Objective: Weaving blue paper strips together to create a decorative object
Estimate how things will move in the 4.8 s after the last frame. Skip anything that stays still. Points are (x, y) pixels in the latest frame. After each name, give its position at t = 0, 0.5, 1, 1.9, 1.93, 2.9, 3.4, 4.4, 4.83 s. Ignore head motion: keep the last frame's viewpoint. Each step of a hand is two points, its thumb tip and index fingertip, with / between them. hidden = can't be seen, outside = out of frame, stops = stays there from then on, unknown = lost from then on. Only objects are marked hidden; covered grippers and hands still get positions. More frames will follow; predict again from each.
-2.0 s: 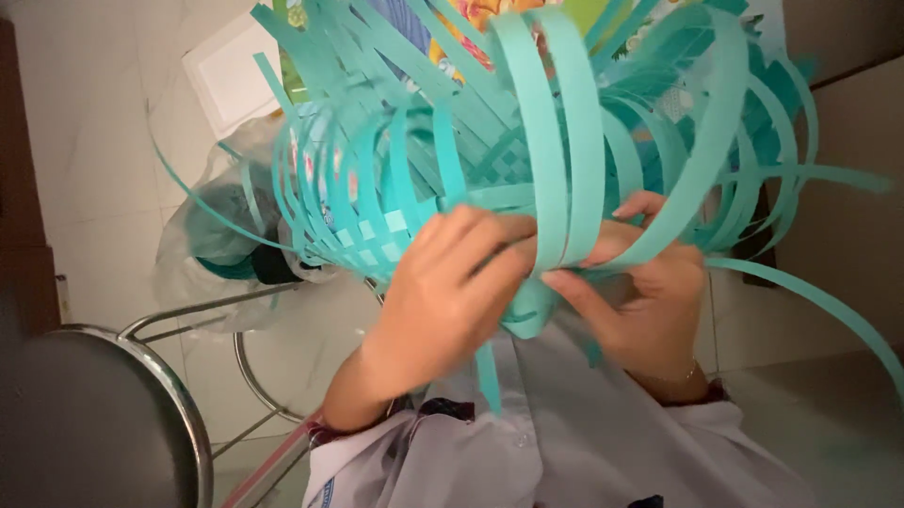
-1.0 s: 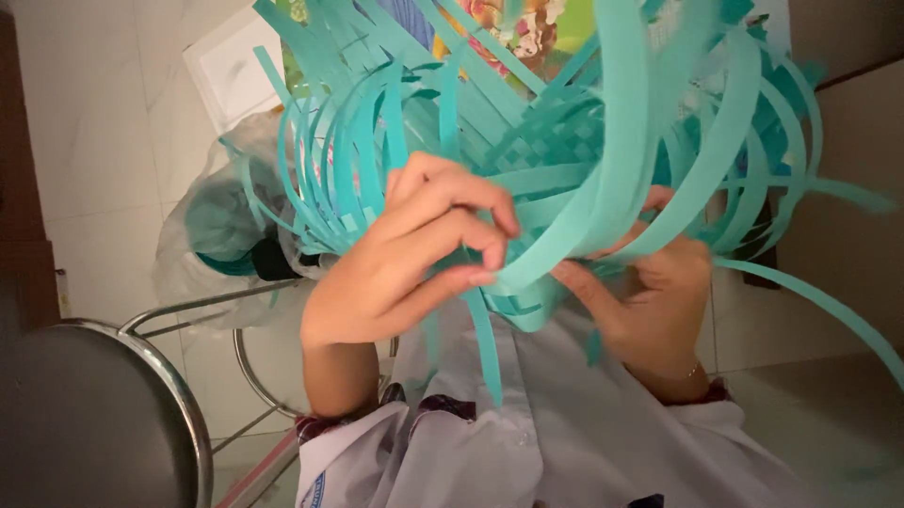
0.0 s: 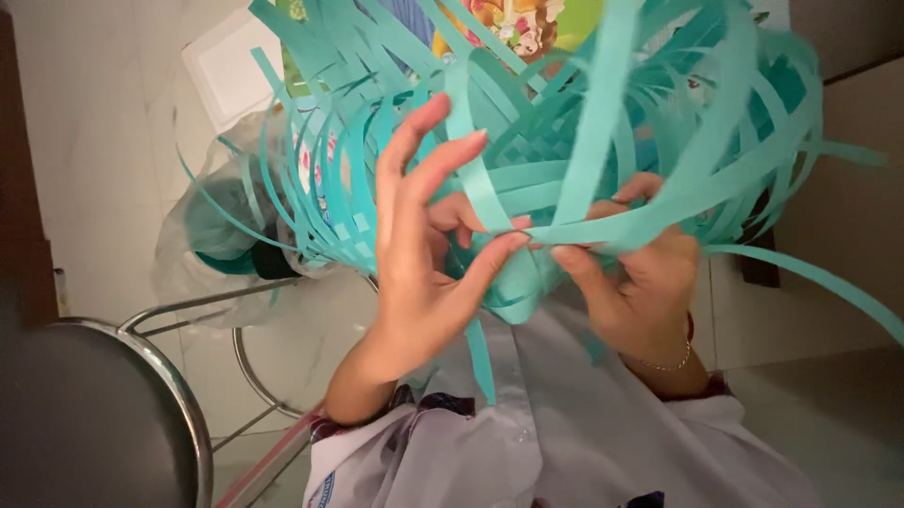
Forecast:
left hand: (520, 223)/(477, 142) (521, 228)/(407, 122) (530, 269)/(439, 135) (537, 251)/(499, 190) (537, 252)/(499, 182) (555, 275)/(539, 200) (550, 274)/(495, 118) (520, 245)/(511, 236) (528, 268)/(529, 261)
right hand: (560, 241)/(567, 240) (568, 258)/(538, 251) (542, 241)/(581, 236) (543, 253)/(537, 239) (545, 253)/(536, 237) (555, 266)/(539, 251) (535, 282)/(525, 274) (598, 246)/(569, 175) (587, 212)/(597, 160)

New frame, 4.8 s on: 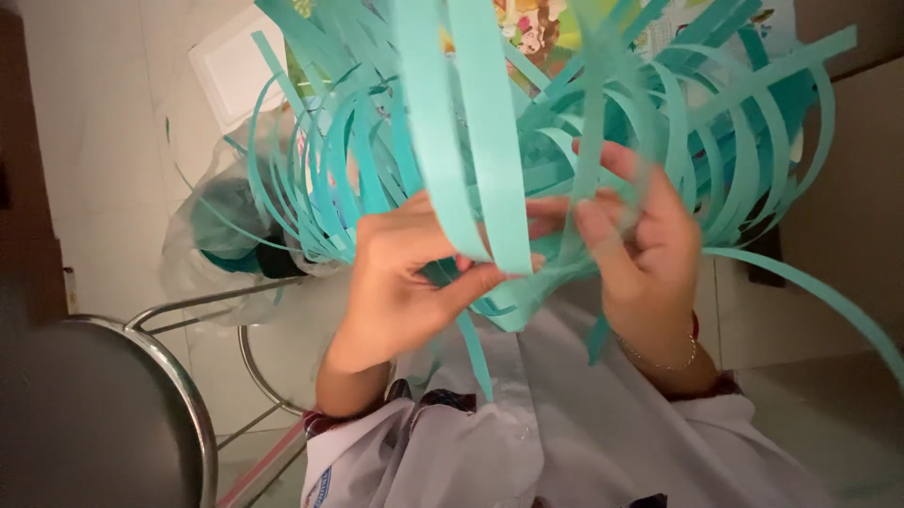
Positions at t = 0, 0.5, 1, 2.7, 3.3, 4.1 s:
left hand: (527, 266)/(528, 259) (516, 243)/(507, 237) (514, 252)/(537, 222) (481, 255)/(505, 262) (495, 225)/(499, 212) (494, 228)/(484, 215)
right hand: (587, 210)/(598, 159) (572, 231)/(529, 201) (557, 248)/(558, 232) (552, 196)/(566, 205) (573, 232)/(580, 234) (571, 222)/(551, 214)

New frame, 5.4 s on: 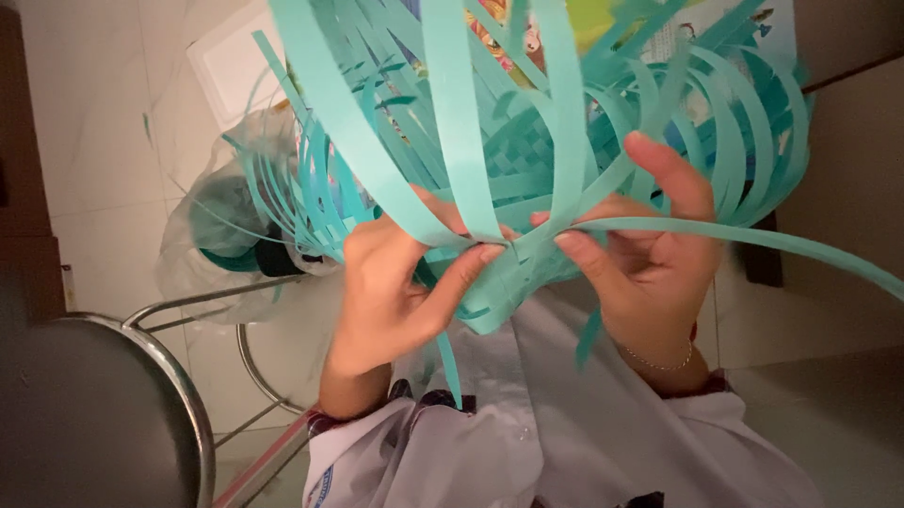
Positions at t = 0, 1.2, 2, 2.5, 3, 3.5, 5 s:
left hand: (494, 244)/(477, 239) (500, 237)/(498, 227) (497, 234)/(495, 221) (496, 233)/(494, 220) (502, 239)/(495, 215) (498, 245)/(502, 196) (459, 248)/(478, 248)
right hand: (565, 233)/(587, 189) (555, 229)/(692, 121) (551, 228)/(645, 124) (517, 236)/(534, 193) (561, 173)/(515, 170) (620, 184)/(583, 166) (586, 251)/(597, 171)

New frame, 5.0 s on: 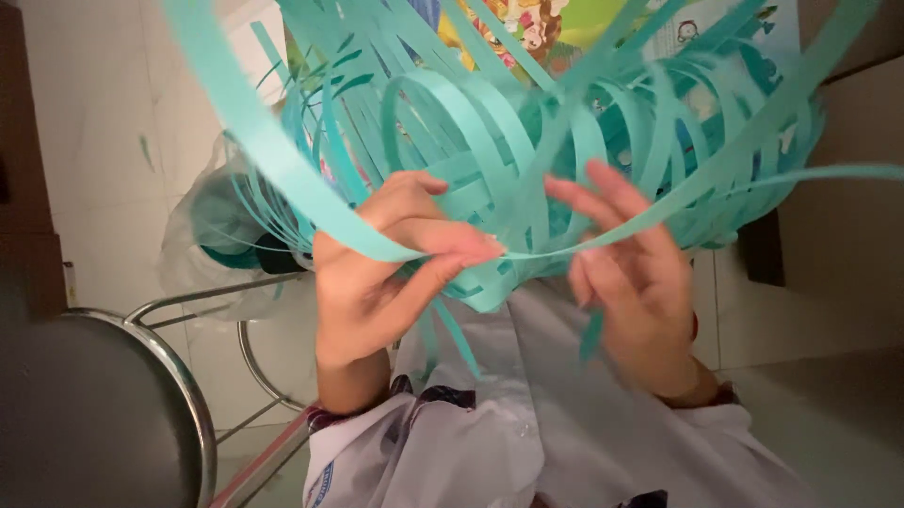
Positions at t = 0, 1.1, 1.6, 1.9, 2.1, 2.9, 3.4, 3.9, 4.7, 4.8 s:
turquoise woven paper strip basket: (517, 162) (501, 162) (505, 165) (500, 167) (497, 168) (484, 168) stops
left hand: (459, 244)/(478, 244) (474, 237)/(507, 220) (476, 238)/(512, 204) (475, 247)/(519, 202) (473, 248)/(511, 203) (444, 250)/(467, 211) (460, 251)/(458, 164) (452, 254)/(451, 206) (470, 259)/(440, 130) (460, 248)/(441, 138)
right hand: (587, 247)/(598, 168) (517, 232)/(541, 264) (570, 195)/(578, 260) (550, 210)/(568, 291) (549, 214)/(564, 296) (550, 236)/(518, 237) (502, 269)/(468, 239) (513, 254)/(512, 259) (494, 254)/(497, 262) (503, 255)/(501, 263)

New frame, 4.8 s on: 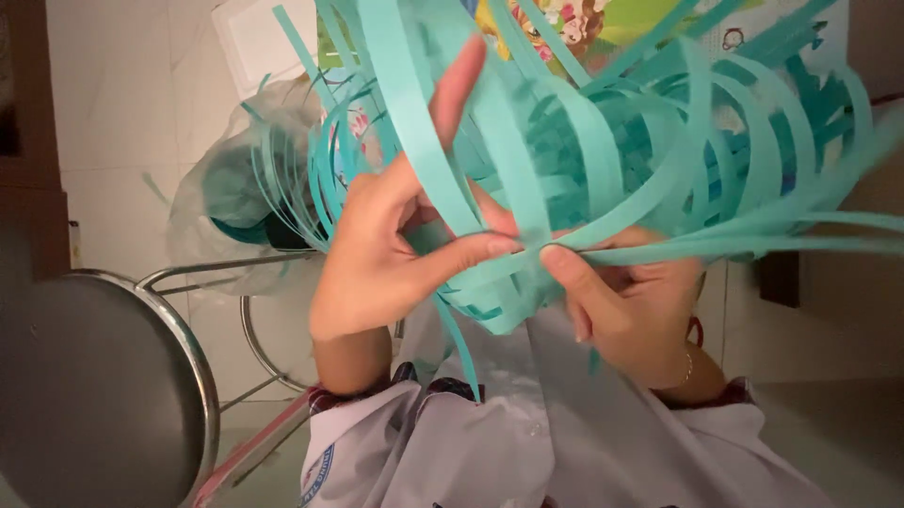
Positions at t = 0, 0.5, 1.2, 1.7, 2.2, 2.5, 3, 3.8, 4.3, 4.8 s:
turquoise woven paper strip basket: (544, 164) (541, 163) (536, 163) (545, 165) (547, 168) (551, 167) (561, 165) (558, 168) (557, 168) (567, 168)
left hand: (520, 242)/(511, 123) (498, 243)/(511, 171) (494, 230)/(496, 128) (518, 232)/(508, 167) (482, 206)/(481, 222) (508, 242)/(491, 242) (513, 263)/(507, 257) (538, 198)/(526, 194) (552, 228)/(555, 220) (555, 253)/(561, 240)
right hand: (551, 252)/(547, 261) (556, 250)/(561, 231) (563, 252)/(555, 247) (557, 258)/(551, 252) (568, 263)/(561, 263) (567, 262)/(560, 257) (580, 245)/(616, 313) (567, 253)/(557, 236) (573, 255)/(565, 251) (571, 252)/(568, 251)

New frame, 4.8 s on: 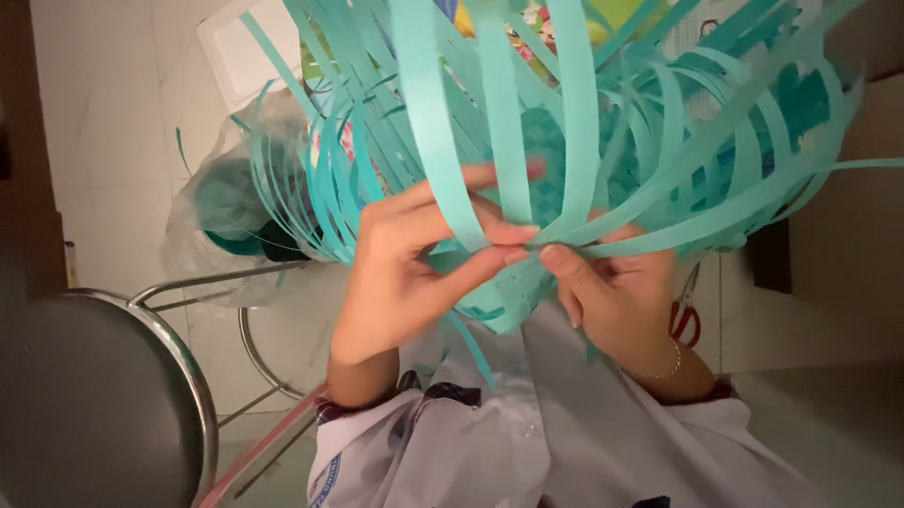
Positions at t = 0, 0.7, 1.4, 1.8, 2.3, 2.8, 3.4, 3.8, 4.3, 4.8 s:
turquoise woven paper strip basket: (537, 167) (529, 167) (526, 167) (524, 167) (527, 167) (527, 168) (526, 169) (514, 166) (499, 171) (500, 167)
left hand: (526, 251)/(530, 238) (517, 249)/(502, 219) (518, 252)/(473, 142) (516, 248)/(474, 130) (514, 251)/(482, 152) (501, 252)/(498, 164) (498, 244)/(483, 155) (491, 234)/(477, 153) (481, 221)/(434, 241) (471, 204)/(483, 186)
right hand: (549, 249)/(547, 248) (550, 249)/(544, 251) (554, 252)/(563, 282) (553, 248)/(561, 263) (552, 245)/(570, 276) (542, 246)/(545, 220) (603, 119)/(553, 133) (642, 99)/(617, 102) (700, 346)/(740, 276) (620, 344)/(649, 377)

